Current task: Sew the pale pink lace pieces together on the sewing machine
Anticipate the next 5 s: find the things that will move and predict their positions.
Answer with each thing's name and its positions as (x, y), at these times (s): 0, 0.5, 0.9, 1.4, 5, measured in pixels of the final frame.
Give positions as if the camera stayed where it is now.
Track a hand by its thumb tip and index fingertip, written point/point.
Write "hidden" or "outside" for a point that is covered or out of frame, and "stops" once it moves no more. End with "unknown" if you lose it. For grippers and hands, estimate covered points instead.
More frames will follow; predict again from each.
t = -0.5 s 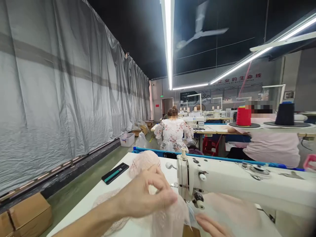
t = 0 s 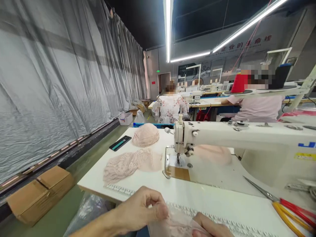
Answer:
pale pink lace and mesh piece: (177, 225) outside outside outside hidden
pale pink lace and mesh piece: (149, 160) (149, 160) (149, 160) (149, 160) (169, 184)
left hand: (173, 215)/(171, 223) outside outside outside (163, 174)/(157, 172)

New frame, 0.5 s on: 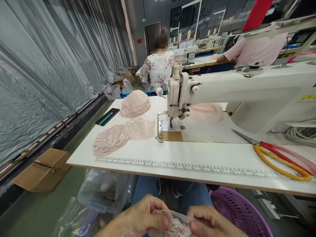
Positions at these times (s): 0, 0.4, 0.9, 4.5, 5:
pale pink lace and mesh piece: (141, 129) (141, 129) (141, 129) (162, 147) (179, 184)
left hand: (168, 224)/(169, 221) (168, 216)/(168, 216) (170, 213)/(169, 220) (157, 140)/(150, 139) (180, 203)/(171, 191)

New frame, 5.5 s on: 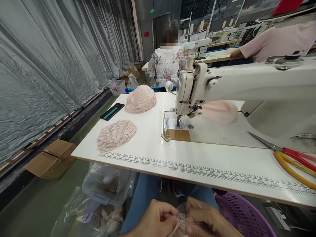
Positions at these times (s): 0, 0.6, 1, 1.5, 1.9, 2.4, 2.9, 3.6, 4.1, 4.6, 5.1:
pale pink lace and mesh piece: (180, 227) (174, 223) (172, 223) (176, 221) (172, 213) (170, 219) (163, 215) (165, 221) (169, 226) (169, 225) (173, 229)
left hand: (187, 222)/(183, 228) (167, 218)/(179, 224) (166, 215)/(180, 222) (178, 227)/(176, 225) (164, 213)/(159, 218) (162, 221)/(166, 224) (158, 201)/(155, 211) (168, 221)/(156, 222) (168, 228)/(163, 225) (167, 222)/(160, 222) (168, 230)/(167, 229)
right hand: (180, 218)/(194, 236) (172, 209)/(191, 222) (172, 209)/(191, 221) (174, 213)/(191, 225) unknown

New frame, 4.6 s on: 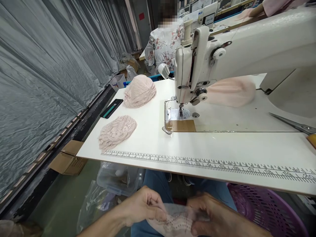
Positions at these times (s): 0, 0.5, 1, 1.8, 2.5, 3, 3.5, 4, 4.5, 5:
pale pink lace and mesh piece: (176, 221) (180, 227) (174, 224) (178, 231) (182, 236) (182, 216) (180, 210) (182, 209) (171, 219) (179, 222)
left hand: (172, 221)/(166, 219) (173, 230)/(174, 225) (172, 219)/(173, 221) outside/(178, 231) outside/(174, 232) (153, 216)/(154, 214) unknown
right hand: (196, 234)/(192, 229) (193, 233)/outside (189, 233)/(190, 235) outside outside outside/(194, 208) (208, 219)/(195, 219) (206, 202)/(203, 225) (184, 229)/(191, 232) (190, 232)/(191, 235)

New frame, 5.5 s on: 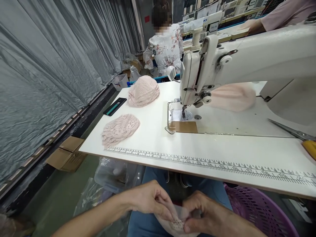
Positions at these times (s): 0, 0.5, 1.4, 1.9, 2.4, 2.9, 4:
pale pink lace and mesh piece: (177, 223) (180, 223) (183, 214) (182, 207) (185, 216) (184, 217) (185, 220)
left hand: (178, 222)/(178, 217) (175, 231)/(175, 223) (176, 221)/(169, 214) (179, 216)/(180, 205) (188, 220)/(185, 217) (186, 220)/(184, 218) (182, 224)/(179, 218)
right hand: (185, 234)/(185, 234) (190, 235)/(190, 234) (189, 222)/(202, 224) (195, 216)/(201, 211) (197, 229)/(203, 219) (194, 234)/(200, 229) (196, 230)/(191, 229)

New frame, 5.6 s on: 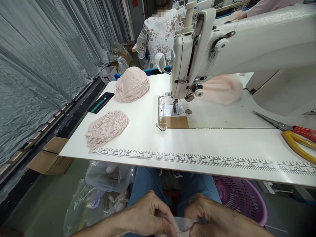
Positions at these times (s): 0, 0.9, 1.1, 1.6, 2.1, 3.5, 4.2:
pale pink lace and mesh piece: (181, 228) (173, 223) (176, 225) (175, 226) (180, 224) (178, 217) (181, 227)
left hand: (179, 233)/(180, 233) (178, 220)/(174, 222) (178, 235)/(175, 226) (177, 236)/(174, 227) (173, 235)/(171, 226) (175, 220)/(176, 209) outside/(187, 228)
right hand: outside (186, 230)/(186, 229) (187, 230)/(186, 231) outside/(183, 234) outside (185, 216)/(190, 221) outside

